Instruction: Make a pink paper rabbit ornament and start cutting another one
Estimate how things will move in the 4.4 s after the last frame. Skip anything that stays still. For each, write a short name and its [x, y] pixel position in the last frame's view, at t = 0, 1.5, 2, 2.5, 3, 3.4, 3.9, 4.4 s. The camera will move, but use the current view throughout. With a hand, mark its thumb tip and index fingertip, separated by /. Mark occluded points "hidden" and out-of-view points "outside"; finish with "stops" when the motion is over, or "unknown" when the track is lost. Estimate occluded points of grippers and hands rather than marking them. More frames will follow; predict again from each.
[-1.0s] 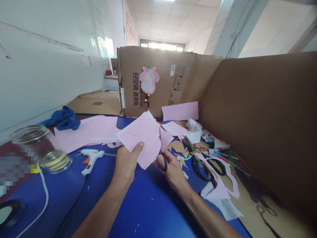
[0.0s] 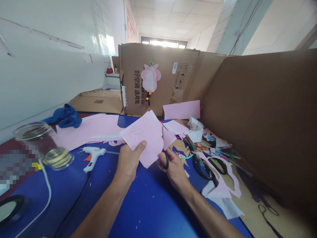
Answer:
pink paper sheet with traced outline: [145, 137] [142, 136] [141, 136] [140, 136] [140, 137] stops
left hand: [147, 140]/[145, 136] [143, 137]/[141, 132] [143, 137]/[139, 131] [141, 137]/[138, 132] [140, 137]/[138, 132] [140, 137]/[138, 133] stops
right hand: [158, 153]/[159, 158] [158, 154]/[160, 162] [158, 154]/[158, 159] [158, 155]/[154, 153] stops

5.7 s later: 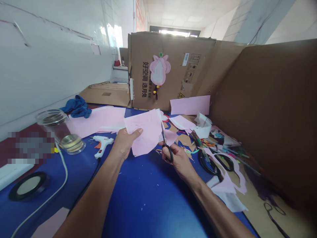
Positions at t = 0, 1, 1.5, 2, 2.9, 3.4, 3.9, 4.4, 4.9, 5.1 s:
pink paper sheet with traced outline: [145, 131] [145, 131] [144, 132] [143, 132] [147, 130] [154, 124] [147, 127] [143, 128] stops
black-handled scissors: [165, 143] [166, 144] [165, 144] [164, 145] [167, 142] [170, 139] [165, 141] [161, 144] stops
left hand: [145, 129]/[142, 126] [145, 130]/[142, 126] [144, 130]/[141, 126] [143, 129]/[141, 126] [138, 123]/[145, 126] [163, 146]/[161, 136] [162, 136]/[156, 132] [156, 133]/[152, 133] [158, 135]/[154, 134] [157, 135]/[155, 134]
right hand: [162, 147]/[158, 147] [163, 148]/[159, 146] [162, 148]/[158, 147] [161, 149]/[158, 148] [164, 145]/[159, 145] [167, 141]/[162, 143] [162, 145]/[158, 147] [156, 149]/[156, 154] [157, 149]/[158, 153] [157, 150]/[159, 154]

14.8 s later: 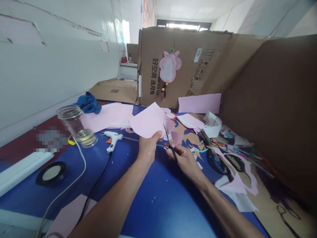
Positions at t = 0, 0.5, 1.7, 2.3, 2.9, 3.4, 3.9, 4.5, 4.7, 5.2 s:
right hand: [165, 149]/[164, 148] [165, 149]/[163, 148] [166, 149]/[164, 148] [165, 151]/[164, 149] [166, 150]/[165, 150] [166, 151]/[169, 154] [166, 150]/[169, 154] [166, 151]/[172, 156] [166, 150]/[171, 155] [166, 150]/[168, 153]

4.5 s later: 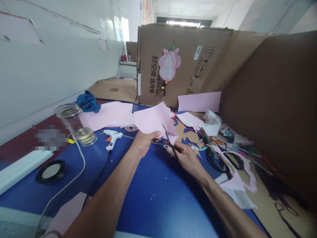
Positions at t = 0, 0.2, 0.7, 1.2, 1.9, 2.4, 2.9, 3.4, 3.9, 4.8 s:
pink paper sheet with traced outline: [153, 120] [152, 120] [153, 120] [153, 121] [152, 137] [158, 146] [164, 144] [168, 142] [167, 143] [166, 144]
black-handled scissors: [170, 144] [170, 144] [170, 144] [171, 144] [182, 154] [186, 152] [187, 148] [191, 148] [191, 150] [191, 155]
left hand: [163, 132]/[159, 128] [163, 133]/[159, 128] [163, 132]/[159, 128] [158, 127]/[155, 122] [148, 130]/[146, 124] [158, 136]/[157, 134] [161, 136]/[160, 132] [163, 134]/[161, 132] [162, 135]/[161, 130] [161, 135]/[160, 130]
right hand: [166, 149]/[172, 154] [165, 149]/[170, 153] [165, 148]/[167, 151] [166, 148]/[165, 148] [182, 163]/[176, 160] [186, 160]/[182, 161] [187, 152]/[191, 159] [184, 148]/[187, 155] [181, 152]/[185, 156] [184, 159]/[184, 160]

